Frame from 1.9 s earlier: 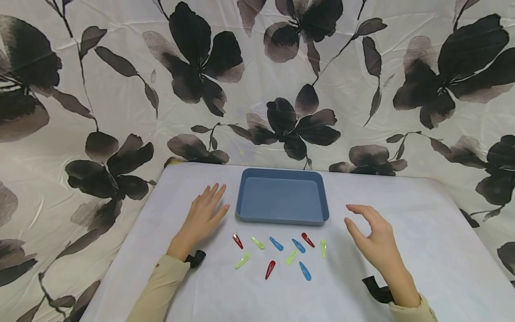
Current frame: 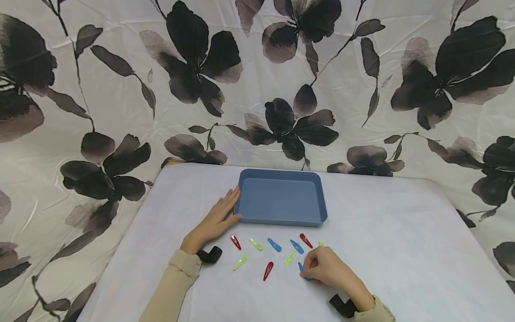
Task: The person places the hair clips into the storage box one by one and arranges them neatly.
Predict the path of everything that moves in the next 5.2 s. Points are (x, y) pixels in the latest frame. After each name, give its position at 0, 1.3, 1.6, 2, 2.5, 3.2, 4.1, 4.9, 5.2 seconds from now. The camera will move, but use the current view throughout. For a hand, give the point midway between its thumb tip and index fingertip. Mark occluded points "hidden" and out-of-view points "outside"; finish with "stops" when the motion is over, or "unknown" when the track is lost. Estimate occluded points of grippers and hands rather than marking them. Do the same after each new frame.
blue hair clip: (303, 271) (299, 247) (297, 237) (290, 213) (281, 188) (267, 171) (257, 187) stops
right hand: (295, 272) (293, 249) (290, 239) (283, 215) (272, 190) (259, 172) (251, 185) stops

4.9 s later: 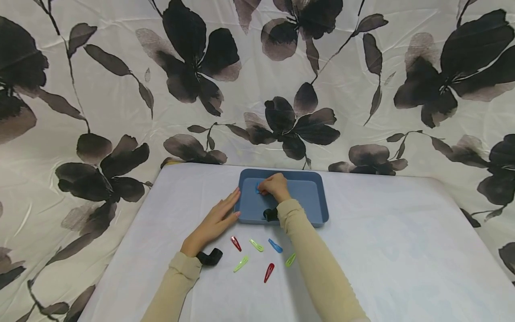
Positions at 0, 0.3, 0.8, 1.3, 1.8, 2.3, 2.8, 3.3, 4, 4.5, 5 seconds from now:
right hand: (252, 187) (253, 187) (253, 189) (257, 185) (270, 185) (300, 196) (313, 225) (313, 244) (311, 250) stops

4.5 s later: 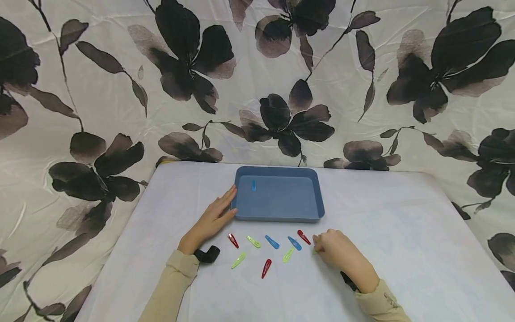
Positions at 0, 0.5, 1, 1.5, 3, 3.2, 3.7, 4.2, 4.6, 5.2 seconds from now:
green hair clip: (318, 250) hidden hidden hidden (291, 166) (285, 162) (275, 164) (265, 172) (265, 178) (264, 185)
right hand: (311, 247) (307, 247) (310, 248) (312, 230) (283, 165) (278, 161) (268, 164) (259, 173) (258, 179) (261, 185)

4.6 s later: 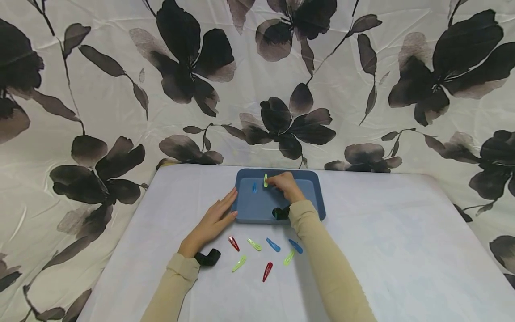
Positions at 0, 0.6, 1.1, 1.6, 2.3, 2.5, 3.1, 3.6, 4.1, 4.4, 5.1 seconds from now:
right hand: (259, 181) (262, 187) (262, 188) (265, 184) (268, 190) (270, 198) (286, 231) (289, 240) stops

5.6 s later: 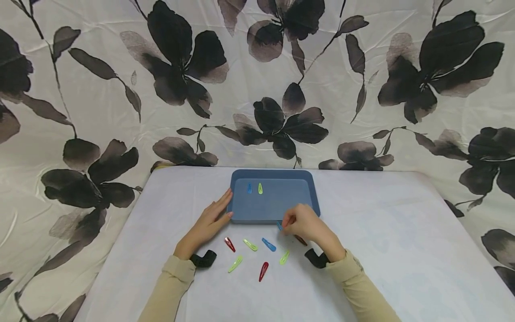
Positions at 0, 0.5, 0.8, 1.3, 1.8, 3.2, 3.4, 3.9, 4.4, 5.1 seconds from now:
blue hair clip: (281, 228) (274, 205) (272, 189) (273, 178) (271, 178) (271, 188) stops
right hand: (275, 230) (265, 210) (264, 191) (264, 180) (264, 179) (265, 187) (265, 188) (270, 185) (271, 178) (284, 205)

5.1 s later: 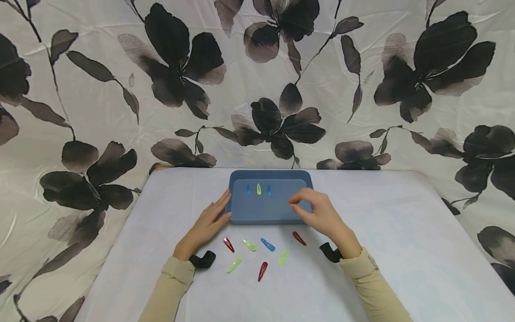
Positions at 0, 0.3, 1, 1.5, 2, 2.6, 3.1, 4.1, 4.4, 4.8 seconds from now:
right hand: (282, 205) (288, 229) (290, 239) (290, 240) (290, 241) (288, 242) (286, 243) (284, 239) (285, 235) (286, 231)

